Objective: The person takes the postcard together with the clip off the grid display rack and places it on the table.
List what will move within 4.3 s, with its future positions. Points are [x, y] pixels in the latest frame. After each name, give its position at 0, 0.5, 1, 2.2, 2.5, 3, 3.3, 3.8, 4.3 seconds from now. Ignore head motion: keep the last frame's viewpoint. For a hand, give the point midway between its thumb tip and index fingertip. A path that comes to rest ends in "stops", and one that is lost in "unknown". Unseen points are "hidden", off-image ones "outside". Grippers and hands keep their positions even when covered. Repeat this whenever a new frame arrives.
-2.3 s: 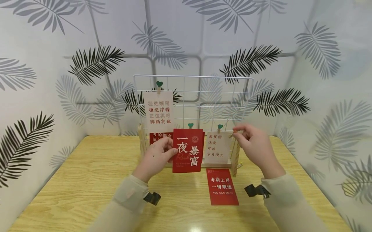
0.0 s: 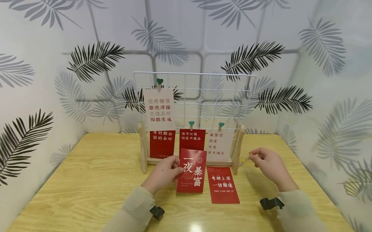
red postcard with large 一夜暴富 lettering: [191, 171] [191, 175] [190, 180] [192, 185] stops
wooden clip with orange-pink heart: [248, 158] [248, 159] [246, 168] [245, 170] stops
left hand: [184, 164] [183, 168] [183, 171] [185, 174] [184, 173] [184, 172] [184, 170] [185, 167] [185, 165]
right hand: [245, 151] [245, 154] [244, 161] [242, 164] [243, 164] [242, 162] [241, 160] [242, 154] [241, 151]

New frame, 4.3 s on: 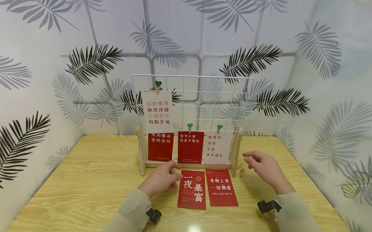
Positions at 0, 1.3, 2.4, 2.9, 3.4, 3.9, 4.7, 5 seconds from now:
left hand: [183, 167] [183, 162] [171, 151] [165, 144] [159, 138] [153, 131] [149, 117] [150, 116]
right hand: [240, 153] [237, 146] [223, 140] [215, 134] [206, 125] [196, 115] [169, 98] [164, 94]

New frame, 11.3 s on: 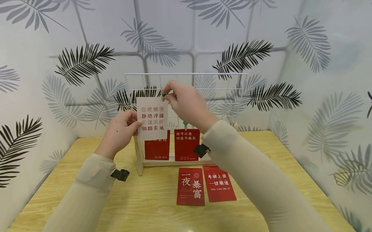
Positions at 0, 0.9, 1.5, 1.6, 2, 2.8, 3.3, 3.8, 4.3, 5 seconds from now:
white postcard with bold red and grey 拒绝浮躁 lettering: [152, 119] [153, 124] [152, 131] [152, 132] [152, 136] [152, 149] [152, 156] [154, 163] [157, 169] [158, 175]
wooden clip with dark green heart: [164, 96] [179, 102] [192, 111] [194, 112] [201, 117] [215, 134] [228, 143] [239, 154] [243, 165] [241, 171]
left hand: [145, 122] [146, 127] [146, 133] [146, 134] [146, 137] [146, 150] [147, 155] [148, 160] [151, 165] [152, 171]
right hand: [167, 97] [181, 103] [193, 110] [195, 112] [201, 115] [215, 131] [226, 140] [236, 151] [239, 160] [238, 165]

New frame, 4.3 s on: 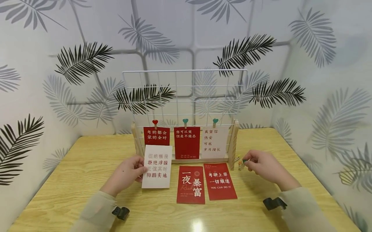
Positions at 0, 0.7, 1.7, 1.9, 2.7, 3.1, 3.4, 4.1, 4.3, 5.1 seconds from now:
white postcard with bold red and grey 拒绝浮躁 lettering: [157, 167] [157, 171] [159, 180] [158, 181] [159, 185] stops
wooden clip with dark green heart: [244, 164] [242, 169] [238, 175] [238, 175] stops
left hand: [151, 163] [152, 169] [154, 176] [154, 176] [154, 175] [155, 170] [156, 166] [158, 161] [158, 159] [162, 153]
right hand: [240, 158] [239, 164] [235, 169] [235, 169] [234, 168] [233, 166] [232, 162] [229, 155] [227, 153] [221, 147]

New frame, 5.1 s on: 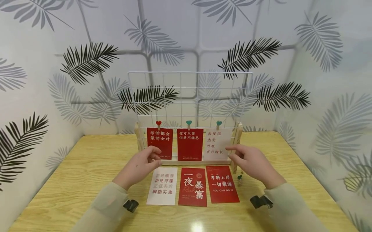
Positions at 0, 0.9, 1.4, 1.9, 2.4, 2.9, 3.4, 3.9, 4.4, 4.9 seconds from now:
left hand: [165, 155] [173, 150] [180, 149] [184, 148] [190, 148] [197, 148] [202, 150] [206, 147] [209, 148] [209, 150]
right hand: [224, 149] [222, 138] [220, 130] [220, 128] [218, 125] [216, 122] stops

